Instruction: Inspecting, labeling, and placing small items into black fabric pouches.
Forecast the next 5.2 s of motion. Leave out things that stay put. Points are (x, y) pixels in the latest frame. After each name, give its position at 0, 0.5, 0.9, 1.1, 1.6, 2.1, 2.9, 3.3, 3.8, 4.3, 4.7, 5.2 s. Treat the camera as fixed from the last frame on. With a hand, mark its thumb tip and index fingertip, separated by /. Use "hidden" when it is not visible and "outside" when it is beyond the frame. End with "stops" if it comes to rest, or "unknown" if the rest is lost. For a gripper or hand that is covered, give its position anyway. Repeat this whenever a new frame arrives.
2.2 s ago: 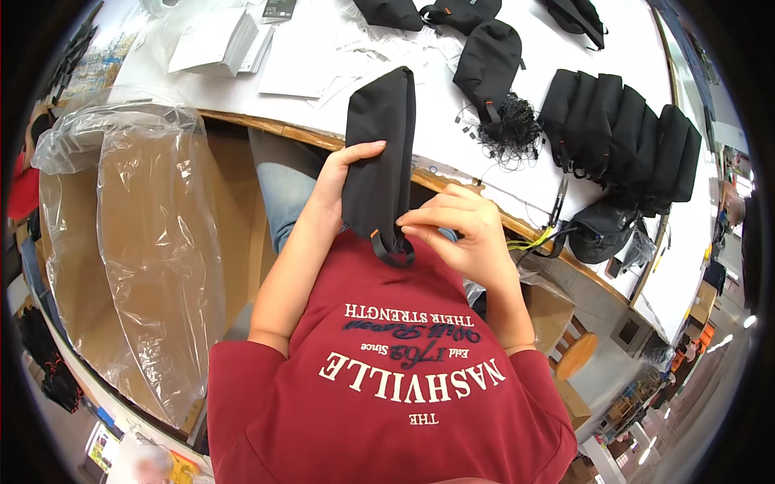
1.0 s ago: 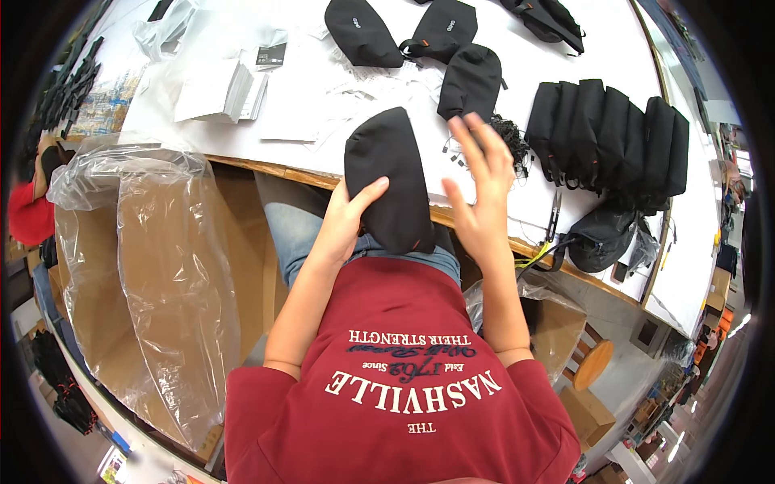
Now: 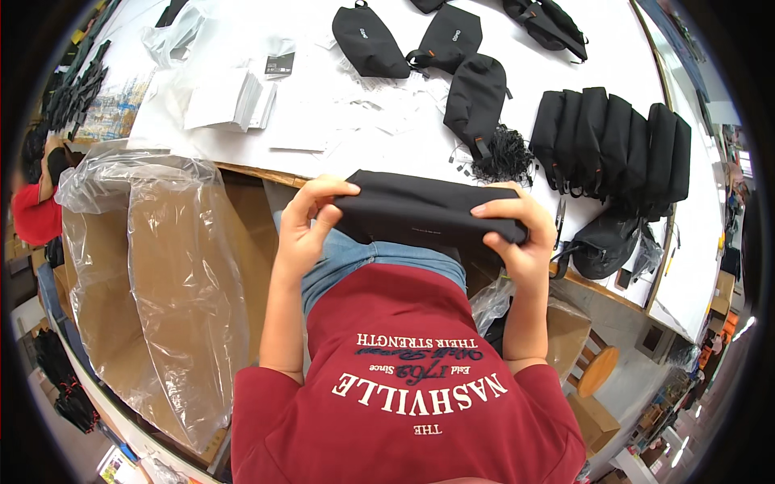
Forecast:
black fabric pouch: (426, 212) (530, 164) (633, 136) stops
dark printed hang tag: hidden hidden hidden hidden hidden (295, 116) (357, 168) (422, 212) (398, 233) (403, 243) (404, 285) (406, 282)
thin black tag string: hidden hidden hidden hidden (528, 198) (590, 197) (525, 190) (446, 201) (441, 210) (438, 228) (420, 252) (421, 248)
left hand: (341, 207)/(345, 190) (334, 201)/(343, 195) (370, 232)/(379, 221) (363, 220)/(371, 216) (308, 135)/(283, 117) (323, 130)/(284, 108) (342, 175)/(324, 139) (412, 226)/(406, 185) (411, 233)/(412, 218) (415, 244)/(421, 223) (411, 244)/(422, 250) (415, 250)/(416, 248)
right hand: (471, 240)/(479, 211) (534, 207)/(551, 185) (607, 171)/(620, 149) (594, 167)/(602, 153) (541, 206)/(544, 206) (597, 197)/(595, 197) (542, 186)/(535, 184) (447, 206)/(440, 209) (428, 231)/(429, 229) (430, 234)/(441, 227) (424, 260)/(437, 250) (422, 259)/(430, 254)

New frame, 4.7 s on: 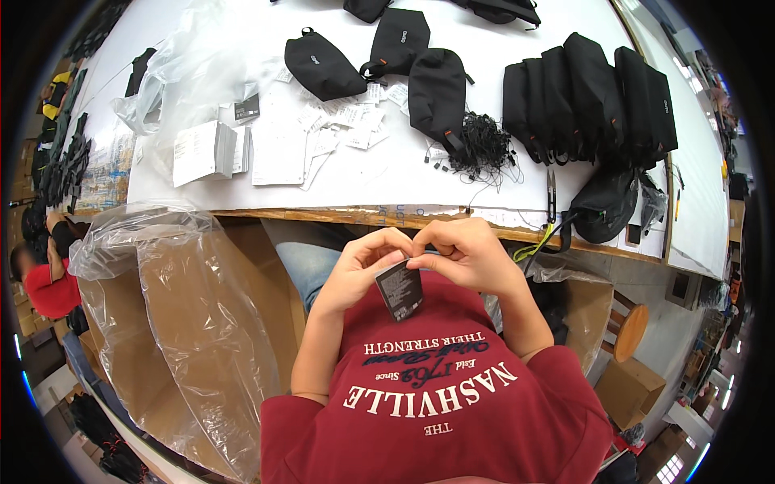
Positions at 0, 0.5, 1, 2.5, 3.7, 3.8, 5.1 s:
black fabric pouch: (437, 94) (437, 94) (437, 94) (399, 157) stops
dark printed hang tag: (400, 290) (402, 286) (458, 227) (408, 217) (419, 210) stops
thin black tag string: (408, 255) (410, 252) (467, 201) (419, 205) (411, 222) stops
left hand: (398, 250)/(410, 253) (404, 255)/(405, 252) (441, 150)/(446, 134) (366, 198)/(369, 196) (412, 228)/(408, 226) stops
right hand: (413, 262)/(423, 250) (412, 262)/(419, 255) (472, 218)/(468, 224) (451, 204)/(453, 201) (429, 225)/(431, 215) (429, 225)/(432, 215) (429, 228)/(427, 226)

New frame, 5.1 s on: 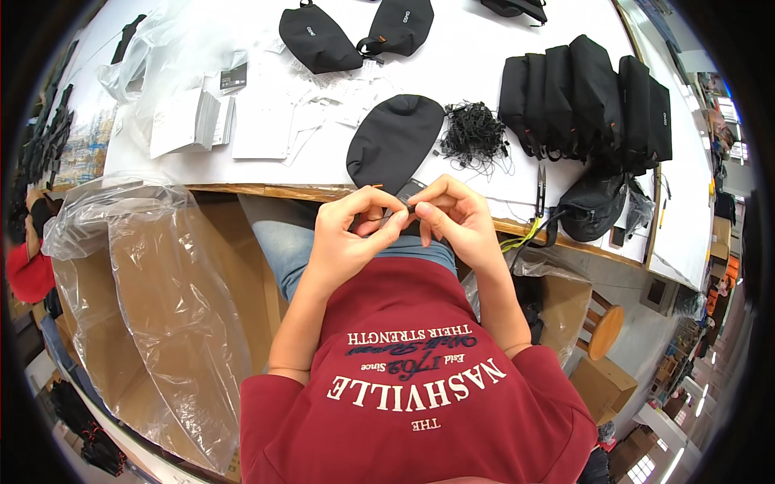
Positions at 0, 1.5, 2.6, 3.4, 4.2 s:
black fabric pouch: (394, 142) (407, 163) (401, 212) (340, 275) (335, 268)
dark printed hang tag: (408, 196) (450, 263) (465, 269) hidden (488, 176)
left hand: (400, 217)/(398, 211) (442, 288)/(440, 281) (391, 228)/(405, 216) (326, 290)/(321, 277) (319, 279)/(314, 268)
right hand: (419, 212)/(417, 210) (435, 176)/(424, 174) (426, 212)/(431, 205) (407, 270)/(385, 242) (489, 186)/(485, 181)

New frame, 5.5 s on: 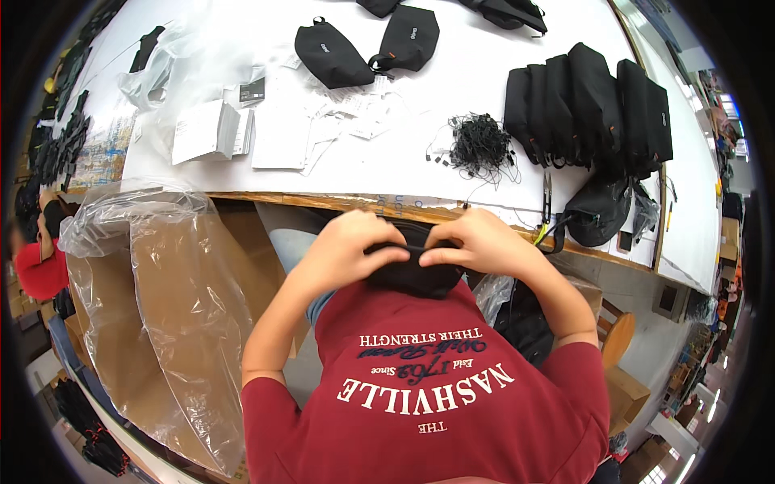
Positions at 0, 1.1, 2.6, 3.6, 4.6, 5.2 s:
black fabric pouch: (413, 260) (376, 165) (422, 222) (384, 195) (367, 194) (387, 189)
left hand: (399, 250)/(397, 241) (357, 171)/(367, 149) (429, 220)/(433, 189) (387, 187)/(393, 175) (358, 179)/(374, 174) (394, 210)/(381, 190)
right hand: (426, 263)/(441, 251) (420, 204)/(435, 197) (474, 179)/(475, 175) (420, 261)/(420, 252) (400, 272)/(402, 262) (443, 206)/(453, 180)

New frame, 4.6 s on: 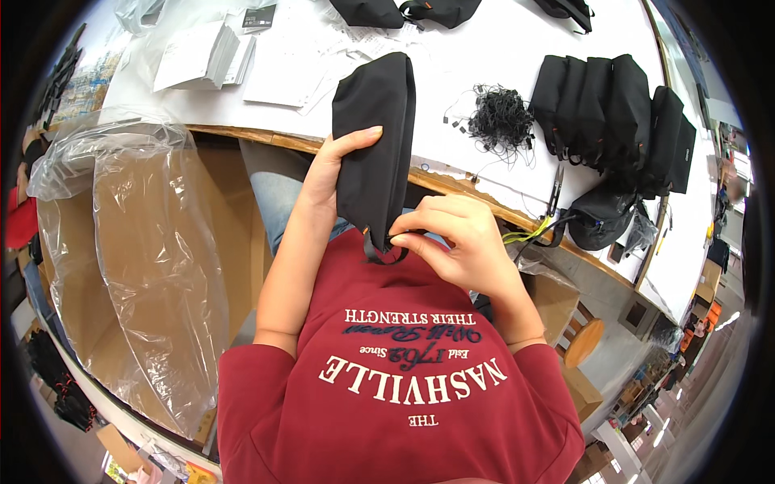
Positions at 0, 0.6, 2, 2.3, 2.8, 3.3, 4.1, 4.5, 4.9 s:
black fabric pouch: (374, 148) (398, 145) (431, 187) (426, 185) stops
thread snips with yellow cord: (556, 191) hidden (533, 182) (518, 194) (516, 192) (514, 191) (516, 188) (513, 190) (524, 185)
left hand: (366, 129)/(384, 126) (402, 171)/(392, 145) (416, 211)/(423, 174) (417, 211)/(423, 177) (418, 211)/(423, 179) (416, 209)/(421, 177) (417, 208)/(422, 170) stops
right hand: (400, 242)/(404, 232) (468, 179)/(488, 153) (539, 197)/(538, 176) (521, 201)/(530, 184) (520, 200)/(527, 181) (520, 201)/(526, 182) (522, 199)/(530, 180) (519, 200)/(524, 180) (526, 195)/(532, 176)

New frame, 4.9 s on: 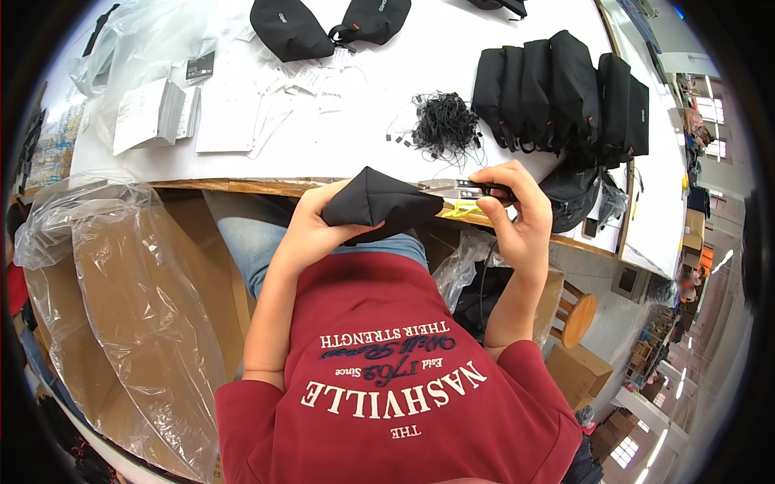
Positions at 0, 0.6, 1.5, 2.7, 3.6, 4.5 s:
black fabric pouch: (378, 203) (377, 203) (377, 205) (381, 233) (373, 253) (374, 252)
thread snips with yellow cord: (469, 189) (457, 193) (465, 193) (468, 201) (441, 242) (441, 241)
left hand: (375, 228)/(374, 192) (373, 228)/(372, 193) (372, 230)/(372, 196) (369, 248)/(368, 214) (361, 266)/(369, 226) (360, 264)/(369, 223)
right hand: (475, 197)/(477, 178) (467, 198)/(469, 181) (470, 198)/(474, 181) (459, 214)/(461, 181) (440, 265)/(437, 220) (443, 265)/(439, 220)

